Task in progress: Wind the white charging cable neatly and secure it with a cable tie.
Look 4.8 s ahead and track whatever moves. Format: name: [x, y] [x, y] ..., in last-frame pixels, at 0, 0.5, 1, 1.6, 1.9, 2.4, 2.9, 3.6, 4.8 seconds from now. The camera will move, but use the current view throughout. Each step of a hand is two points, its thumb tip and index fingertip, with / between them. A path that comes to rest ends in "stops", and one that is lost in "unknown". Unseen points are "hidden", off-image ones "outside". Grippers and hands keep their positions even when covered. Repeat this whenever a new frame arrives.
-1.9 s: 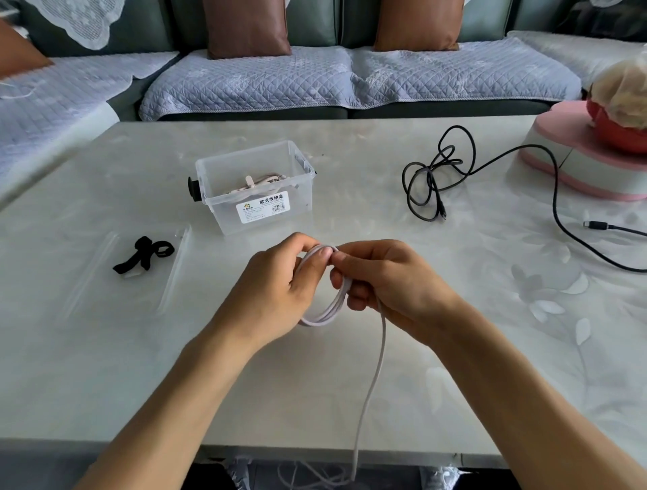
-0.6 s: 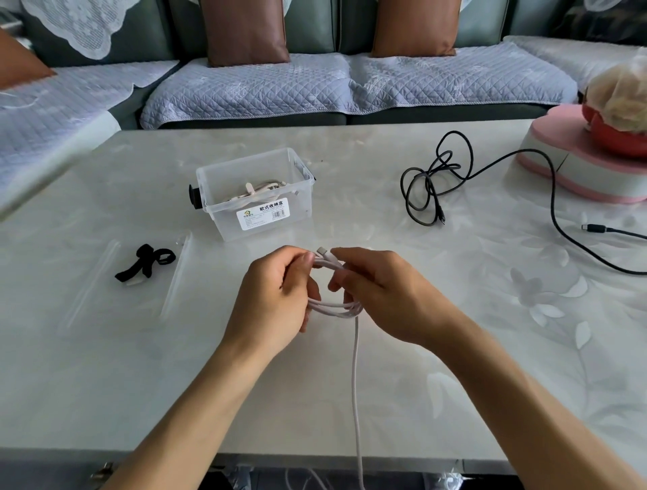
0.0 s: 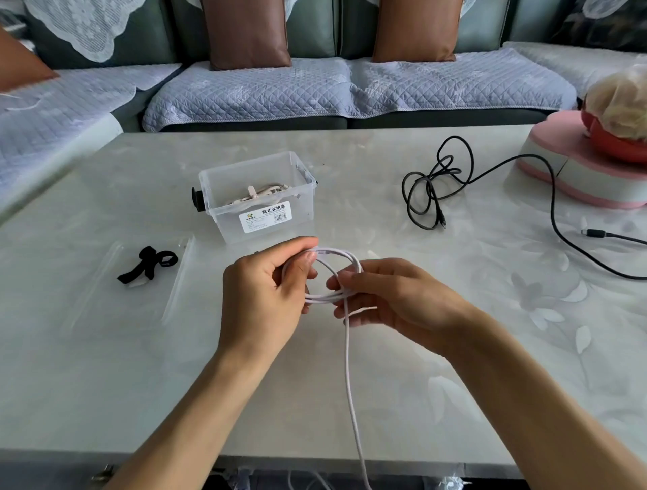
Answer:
white charging cable: [326, 277] [332, 267] [311, 240] [327, 238] [338, 240] [343, 246] [338, 281] [324, 267] [334, 281]
left hand: [305, 253]/[318, 239] [304, 247]/[317, 235] [276, 223]/[286, 210] [295, 232]/[298, 219] [313, 235]/[316, 231] [325, 250]/[332, 230] [326, 235]/[327, 266] [303, 223]/[309, 254] [316, 254]/[324, 269]
right hand: [340, 278]/[330, 291] [363, 265]/[346, 253] [364, 264]/[352, 273] [344, 241]/[333, 243] [353, 234]/[341, 240] [361, 240]/[343, 240] [349, 258]/[335, 270] [362, 253]/[339, 242] [349, 253]/[337, 263]

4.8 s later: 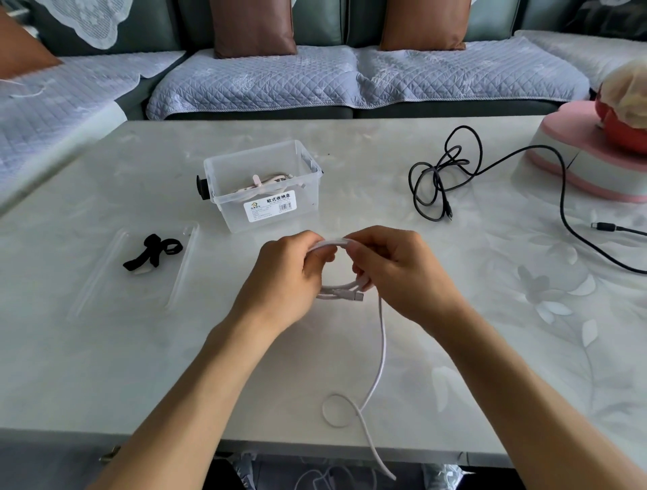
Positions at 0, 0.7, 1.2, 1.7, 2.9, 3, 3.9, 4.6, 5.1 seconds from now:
white charging cable: [339, 271] [336, 260] [341, 271] [345, 264] [312, 250] [312, 252] [320, 256] [321, 280] [333, 284]
left hand: [322, 244]/[329, 259] [329, 252]/[332, 263] [322, 240]/[338, 235] [331, 247]/[327, 210] [290, 225]/[296, 243] [288, 225]/[292, 244] [301, 223]/[313, 237] [327, 241]/[336, 263] [324, 244]/[338, 261]
right hand: [355, 243]/[342, 253] [351, 237]/[332, 252] [347, 245]/[344, 261] [360, 250]/[349, 253] [335, 253]/[321, 280] [337, 245]/[316, 272] [336, 261]/[331, 276] [340, 260]/[339, 273] [364, 250]/[359, 254]

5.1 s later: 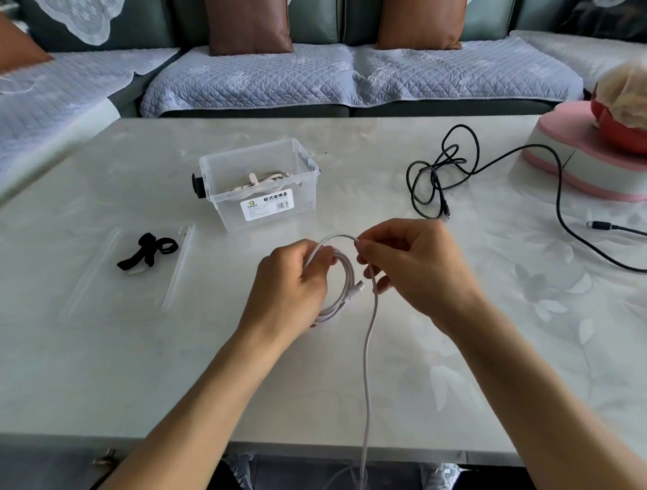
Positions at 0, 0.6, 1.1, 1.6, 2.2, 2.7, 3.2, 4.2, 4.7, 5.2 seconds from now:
white charging cable: [332, 283] [327, 261] [339, 262] [329, 272] [310, 246] [331, 273] [330, 265] [341, 249] [323, 261] [299, 254]
left hand: [323, 243]/[336, 260] [305, 220]/[325, 232] [320, 229]/[331, 246] [316, 235]/[317, 244] [286, 222]/[289, 231] [317, 233]/[324, 255] [307, 243]/[320, 253] [322, 246]/[328, 260] [303, 240]/[311, 250] [277, 238]/[281, 244]
right hand: [363, 249]/[358, 253] [349, 237]/[350, 271] [362, 248]/[359, 263] [353, 264]/[330, 252] [337, 246]/[325, 269] [344, 244]/[348, 275] [352, 256]/[351, 273] [364, 226]/[347, 240] [344, 239]/[328, 262] [337, 260]/[337, 280]

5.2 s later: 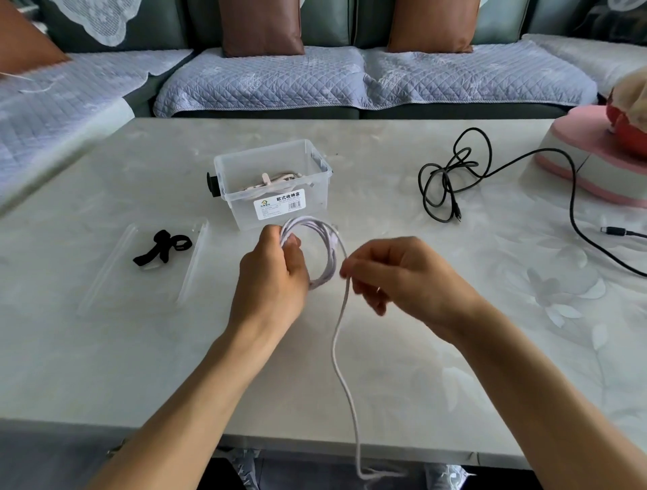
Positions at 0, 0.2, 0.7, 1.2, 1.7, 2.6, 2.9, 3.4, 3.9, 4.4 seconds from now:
white charging cable: [312, 253] [328, 253] [321, 243] [322, 238] [323, 235] [322, 267] [329, 261] [339, 286] [328, 248] [353, 267]
left hand: [291, 237]/[294, 243] [305, 235]/[305, 244] [301, 230]/[301, 241] [303, 230]/[302, 235] [310, 229]/[304, 239] [308, 221]/[316, 235] [315, 222]/[327, 221] [337, 259]/[334, 267] [301, 227]/[307, 242] [343, 260]/[326, 282]
right hand: [350, 260]/[350, 279] [355, 242]/[354, 266] [352, 241]/[331, 257] [352, 242]/[332, 253] [344, 244]/[335, 257] [342, 265]/[340, 278] [355, 250]/[351, 273] [358, 260]/[349, 269] [349, 242]/[331, 262] [371, 235]/[357, 253]

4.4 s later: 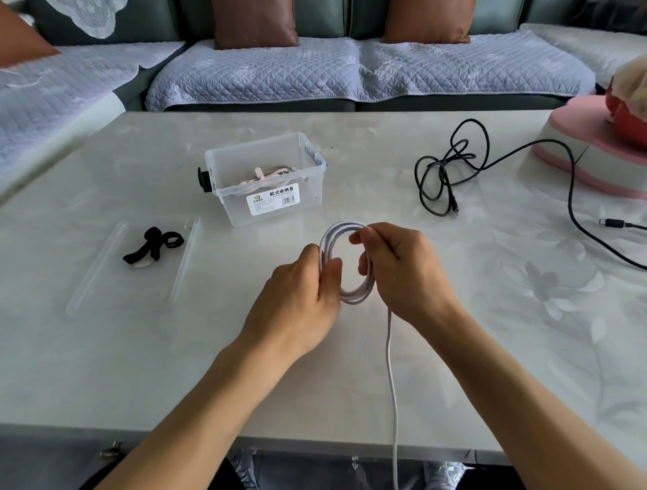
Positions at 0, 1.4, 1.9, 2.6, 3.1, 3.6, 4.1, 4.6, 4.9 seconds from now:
white charging cable: [348, 263] [327, 269] [333, 256] [324, 241] [319, 235] [339, 237] [345, 246] [352, 252] [334, 283]
left hand: [337, 256]/[320, 279] [304, 230]/[315, 256] [307, 220]/[322, 248] [278, 215]/[297, 226] [276, 216]/[292, 227] [314, 237]/[323, 258] [319, 239]/[314, 265] [336, 256]/[325, 273] [331, 247]/[325, 271]
right hand: [366, 230]/[351, 249] [341, 246]/[341, 267] [354, 229]/[348, 261] [377, 219]/[363, 241] [348, 236]/[324, 263] [369, 227]/[352, 246] [389, 232]/[363, 218] [383, 225]/[364, 241] [349, 245]/[339, 264]

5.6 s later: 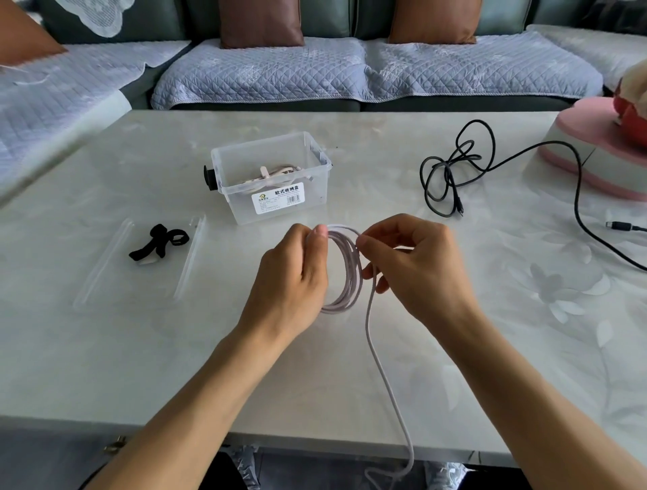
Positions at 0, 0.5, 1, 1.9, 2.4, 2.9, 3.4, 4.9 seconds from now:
white charging cable: [337, 270] [322, 256] [311, 242] [326, 250] [344, 246] [338, 264] [329, 244] [334, 242]
left hand: [320, 223]/[311, 262] [285, 214]/[299, 249] [270, 207]/[291, 237] [303, 222]/[314, 229] [318, 238]/[324, 253] [349, 234]/[340, 260] [301, 207]/[315, 255] [315, 235]/[317, 225]
right hand: [364, 243]/[362, 247] [357, 252]/[346, 249] [333, 244]/[316, 258] [342, 247]/[338, 265] [377, 218]/[360, 245] [353, 225]/[349, 248] [345, 241]/[334, 254] [363, 226]/[355, 256]

